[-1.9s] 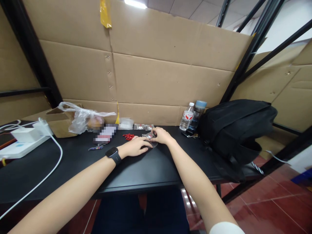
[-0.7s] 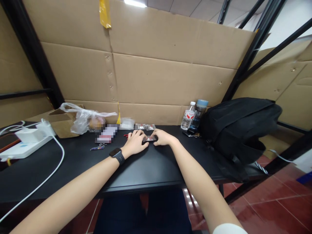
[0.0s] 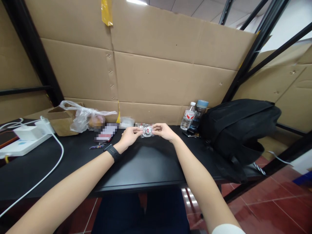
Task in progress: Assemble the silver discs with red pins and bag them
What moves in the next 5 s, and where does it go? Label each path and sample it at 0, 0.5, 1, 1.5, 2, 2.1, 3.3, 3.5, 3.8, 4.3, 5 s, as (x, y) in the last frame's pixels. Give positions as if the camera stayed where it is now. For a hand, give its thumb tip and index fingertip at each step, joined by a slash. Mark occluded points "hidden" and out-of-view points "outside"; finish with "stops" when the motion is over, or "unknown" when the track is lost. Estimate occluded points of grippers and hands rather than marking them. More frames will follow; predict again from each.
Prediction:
small clear bag with silver discs: (147, 131) (147, 131) (163, 123) (157, 125) stops
silver disc: hidden hidden (166, 135) (166, 135) (166, 133) (166, 133) (146, 128) (146, 128) (145, 130) (145, 129) (141, 131)
left hand: (144, 133)/(143, 133) (143, 133)/(143, 133) (133, 132)/(138, 130) (135, 136)/(136, 135) (134, 133)/(134, 134) (134, 131)/(135, 132) (141, 129)/(143, 130) (141, 130)/(143, 131) (143, 130)/(144, 132) (144, 130)/(144, 132) (145, 137)/(147, 130)
right hand: (151, 133)/(150, 130) (150, 132)/(151, 131) (165, 125)/(166, 125) (165, 125)/(165, 124) (166, 138)/(162, 133) (166, 138)/(163, 133) (143, 134)/(145, 126) (142, 134)/(147, 129) (142, 136)/(146, 130) (145, 130)/(145, 132) (146, 133)/(147, 134)

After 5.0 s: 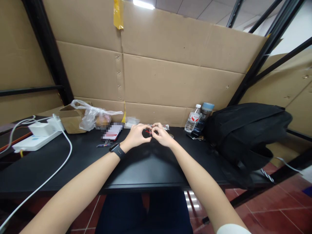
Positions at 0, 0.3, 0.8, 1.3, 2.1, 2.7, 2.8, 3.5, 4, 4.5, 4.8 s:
silver disc: (147, 132) (148, 131) (156, 139) (157, 142) stops
silver disc: (172, 136) (171, 136) (170, 136) (169, 136) (170, 136) (158, 129) (155, 130) (153, 129) (151, 131) (148, 134) (149, 137)
red pin: (150, 133) (152, 132) (158, 138) (158, 139) (158, 139) (158, 139) (158, 139) (158, 139) hidden hidden hidden
red pin: hidden hidden hidden hidden (144, 133) (147, 130) (149, 131) (150, 130) (151, 133) (151, 135) (150, 138)
left hand: (151, 138)/(153, 131) (150, 137)/(151, 131) (138, 140)/(141, 133) (141, 138)/(140, 139) (143, 133)/(144, 133) (147, 130)/(148, 131) (148, 130)/(149, 132) (149, 131)/(149, 132) (150, 133)/(150, 134) (150, 139)/(150, 133) (150, 139)/(151, 134)
right hand: (152, 134)/(152, 135) (156, 132)/(156, 133) (159, 137)/(159, 138) (170, 140)/(167, 134) (170, 140)/(167, 134) (154, 134)/(155, 127) (151, 134)/(153, 127) (152, 132)/(152, 132) (152, 134)/(152, 135) (154, 136)/(154, 137) (152, 137)/(152, 138)

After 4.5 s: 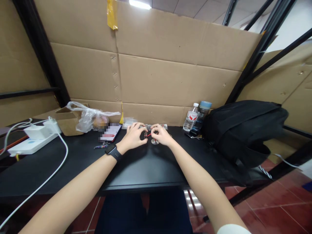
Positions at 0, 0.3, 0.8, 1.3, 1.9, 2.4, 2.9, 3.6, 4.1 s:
silver disc: (155, 141) (155, 141) (154, 141) (150, 129) (148, 133) (156, 130) (162, 126) (166, 136) (162, 141)
silver disc: (145, 134) (146, 137) (148, 138) (146, 129) (146, 133) (156, 131) (162, 127) (166, 138) (162, 142)
red pin: hidden hidden (155, 138) (152, 130) (151, 133) (157, 131) (162, 127) (164, 137) (162, 141)
small clear plastic bag: hidden hidden hidden hidden hidden hidden (133, 122) (155, 139) (154, 140)
left hand: (148, 139)/(148, 133) (148, 138)/(148, 134) (146, 137)/(146, 138) (144, 131)/(144, 132) (146, 134)/(146, 134) (127, 128)/(129, 126) (131, 125)/(130, 126) (155, 152)/(158, 148) (156, 156)/(161, 150)
right hand: (152, 135)/(152, 137) (150, 136)/(150, 138) (155, 141)/(155, 139) (152, 129)/(153, 130) (148, 137)/(147, 129) (152, 135)/(152, 127) (156, 131)/(157, 123) (165, 145)/(164, 139) (162, 150)/(164, 144)

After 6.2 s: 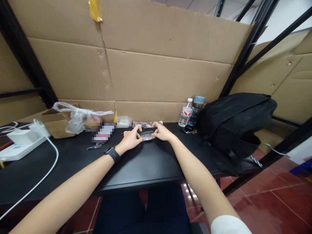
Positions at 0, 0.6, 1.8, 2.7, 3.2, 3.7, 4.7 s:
small clear plastic bag: (147, 135) (146, 136) (167, 127) (166, 124) stops
silver disc: (163, 133) (163, 133) (163, 133) (164, 133) (163, 132) (155, 127) (146, 128)
left hand: (141, 138)/(142, 132) (142, 138)/(144, 138) (129, 129)/(132, 128) (135, 138)/(133, 138) (133, 138)/(134, 136) (138, 133)/(138, 133) (140, 128)/(140, 129)
right hand: (152, 135)/(151, 128) (152, 139)/(149, 137) (174, 126)/(173, 125) (163, 136)/(161, 129) (163, 136)/(161, 130) (151, 132)/(150, 124) (142, 132)/(143, 128)

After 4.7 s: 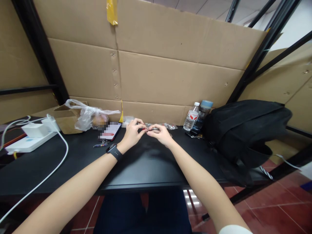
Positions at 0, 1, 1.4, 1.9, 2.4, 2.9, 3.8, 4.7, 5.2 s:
silver disc: (152, 129) (148, 133) (150, 139) (155, 145) stops
silver disc: hidden hidden hidden (167, 135) (168, 135) (158, 128) (152, 130) (147, 135) (149, 138)
red pin: (147, 130) (146, 134) (153, 137) (155, 142) stops
red pin: hidden hidden hidden hidden (142, 130) (145, 128) (147, 131) (149, 136) (147, 137)
left hand: (146, 129)/(146, 130) (148, 138)/(151, 130) (143, 141)/(148, 131) (139, 136)/(138, 138) (142, 131)/(143, 130) (145, 129)/(145, 130) (146, 130)/(146, 130) (149, 137)/(150, 136) (148, 136)/(149, 137)
right hand: (148, 133)/(149, 130) (151, 135)/(151, 136) (154, 138)/(154, 138) (164, 139)/(162, 136) (169, 139)/(166, 134) (154, 132)/(154, 126) (148, 133)/(149, 130) (150, 134)/(150, 135) (155, 145)/(155, 146)

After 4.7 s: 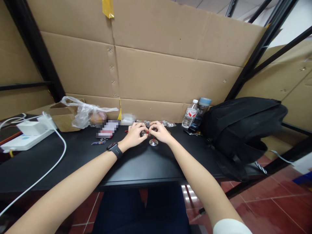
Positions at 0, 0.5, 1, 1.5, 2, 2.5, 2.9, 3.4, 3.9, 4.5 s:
silver disc: (153, 142) (153, 143) (148, 126) (148, 132) (151, 131) (157, 125) (164, 123) (165, 133) (155, 138) (154, 133)
silver disc: (146, 133) (147, 136) (146, 126) (146, 132) (150, 132) (156, 127) (164, 124) (165, 135) (155, 138) (154, 133)
red pin: (154, 140) (154, 139) (150, 127) (149, 132) (152, 131) (157, 126) (165, 124) (163, 134) (157, 138) hidden
red pin: (147, 134) (146, 135) (144, 128) hidden hidden hidden hidden hidden hidden hidden
small clear plastic bag: hidden hidden hidden hidden hidden hidden (147, 129) (153, 134) (152, 134) (153, 138)
left hand: (148, 135)/(148, 133) (147, 134)/(148, 135) (146, 129)/(145, 130) (147, 132)/(146, 132) (142, 128)/(142, 130) (126, 122)/(126, 124) (144, 135)/(145, 134) (151, 146)/(156, 143) (151, 147)/(157, 144) (149, 145)/(152, 145)
right hand: (148, 132)/(149, 133) (154, 143)/(154, 143) (148, 128)/(149, 130) (148, 132)/(147, 127) (148, 135)/(147, 127) (152, 130)/(152, 123) (159, 127)/(158, 120) (162, 141)/(163, 137) (158, 141)/(156, 139) (152, 136)/(153, 130)

